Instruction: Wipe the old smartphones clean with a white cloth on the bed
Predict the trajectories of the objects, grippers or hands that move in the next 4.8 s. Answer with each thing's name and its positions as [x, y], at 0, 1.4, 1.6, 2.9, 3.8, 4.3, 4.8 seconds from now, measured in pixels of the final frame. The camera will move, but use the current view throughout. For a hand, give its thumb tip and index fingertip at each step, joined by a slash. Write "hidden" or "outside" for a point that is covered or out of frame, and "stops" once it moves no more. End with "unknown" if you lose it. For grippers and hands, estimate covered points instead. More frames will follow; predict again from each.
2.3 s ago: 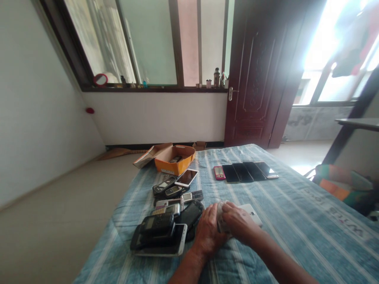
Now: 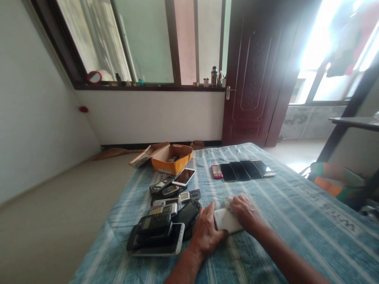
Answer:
white cloth: [230, 204] [218, 218] [230, 204] [252, 213] [240, 212] [221, 216] [224, 215]
left hand: [224, 234]/[216, 203] [228, 231]/[219, 208] [225, 233]/[219, 210] [227, 233]/[222, 215] [228, 233]/[222, 216] [227, 236]/[218, 205] [227, 236]/[218, 204]
right hand: [233, 207]/[232, 211] [218, 214]/[218, 216] [235, 206]/[233, 211] [260, 220]/[252, 219] [245, 218]/[242, 223] [224, 219]/[223, 221] [231, 212]/[227, 216]

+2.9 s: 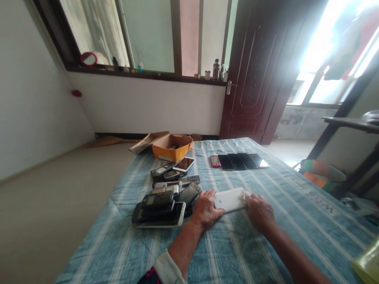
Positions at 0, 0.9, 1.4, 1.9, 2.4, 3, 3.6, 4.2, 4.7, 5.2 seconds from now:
white cloth: [245, 197] [234, 196] [218, 198] [220, 198] [216, 199] [221, 190] [220, 192] [216, 195] [220, 187] [222, 195]
left hand: [222, 212]/[219, 197] [223, 212]/[219, 198] [222, 215]/[216, 189] [223, 215]/[215, 189] [222, 213]/[218, 190] [222, 214]/[216, 188] [222, 214]/[217, 189] [223, 214]/[219, 189] [223, 214]/[219, 184] [223, 215]/[218, 187]
right hand: [252, 203]/[245, 203] [239, 200]/[236, 205] [220, 201]/[219, 203] [226, 195]/[223, 199] [218, 200]/[216, 202] [225, 190]/[224, 193] [225, 190]/[223, 192] [221, 193]/[218, 194] [226, 185]/[222, 187] [222, 192]/[219, 192]

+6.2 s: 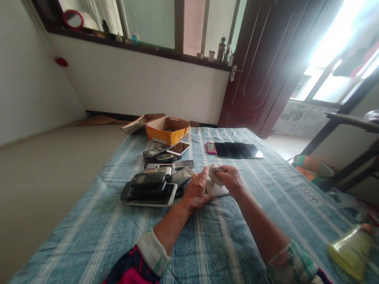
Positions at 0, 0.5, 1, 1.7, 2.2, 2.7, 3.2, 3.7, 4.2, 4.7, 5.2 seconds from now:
white cloth: [214, 175] [212, 176] [209, 176] [211, 175] [211, 172] [209, 174] [209, 173] [208, 174] [208, 179] stops
left hand: [212, 198]/[210, 168] [209, 185]/[211, 167] [209, 181]/[211, 169] [209, 181]/[211, 169] [210, 179]/[210, 173] [212, 182]/[211, 174] [215, 181]/[212, 173] [213, 180]/[210, 171] [208, 173]/[205, 172] [205, 174]/[203, 173] [207, 176]/[205, 175]
right hand: [215, 171]/[214, 174] [211, 173]/[208, 174] [209, 174]/[206, 174] [209, 174]/[207, 174] [211, 171]/[209, 171] [209, 176]/[208, 176] [211, 174]/[209, 178] [210, 174]/[207, 178] [206, 178]/[208, 183] [205, 179]/[207, 173] [206, 182]/[205, 179]

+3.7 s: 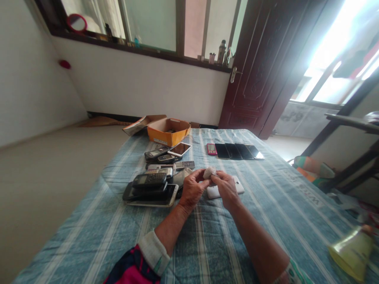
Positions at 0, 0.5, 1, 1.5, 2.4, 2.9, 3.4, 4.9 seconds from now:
white cloth: [209, 174] [209, 179] [209, 180] [208, 180] [209, 177] [215, 177] [213, 178] [232, 175]
left hand: [214, 181]/[211, 171] [209, 174]/[206, 173] [206, 175]/[204, 174] [208, 177]/[205, 176] [215, 199]/[211, 174] [215, 199]/[211, 179] [216, 198]/[212, 180] [215, 197]/[212, 187]
right hand: [211, 175]/[208, 178] [207, 178]/[208, 184] [206, 180]/[207, 174] [207, 183]/[206, 180] [215, 176]/[210, 179] [222, 176]/[216, 180] [219, 177]/[214, 181] [237, 176]/[234, 179]

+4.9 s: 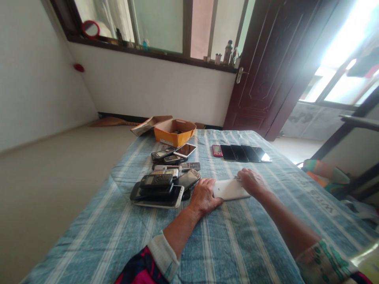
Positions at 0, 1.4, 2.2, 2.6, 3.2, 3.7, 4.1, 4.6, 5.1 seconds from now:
white cloth: [239, 177] [240, 177] [247, 190] [242, 188] [234, 184] [220, 194] [236, 186] [217, 192] [230, 189]
right hand: [244, 178]/[240, 181] [246, 179]/[241, 179] [254, 193]/[249, 194] [246, 191]/[242, 192] [241, 187]/[235, 188] [228, 196]/[224, 198] [240, 189]/[236, 192] [226, 197]/[221, 199] [235, 193]/[230, 195]

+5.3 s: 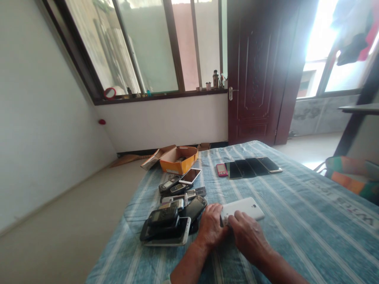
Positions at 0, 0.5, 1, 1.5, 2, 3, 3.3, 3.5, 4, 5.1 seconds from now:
white cloth: [227, 219] [241, 212] [240, 213] [229, 220] [233, 220] [248, 208] [232, 216] [234, 213] [223, 215] [243, 198]
left hand: [229, 224]/[226, 214] [231, 228]/[226, 213] [231, 228]/[226, 212] [228, 224]/[226, 212] [229, 225]/[225, 211] [228, 229]/[226, 212] [229, 229]/[225, 210] stops
right hand: [237, 225]/[231, 228] [249, 215]/[244, 219] [249, 217]/[244, 221] [240, 225]/[234, 228] [245, 223]/[238, 225] [254, 210]/[249, 213] [238, 217]/[233, 221] [240, 215]/[235, 219] [227, 209]/[224, 213] [247, 197]/[243, 202]

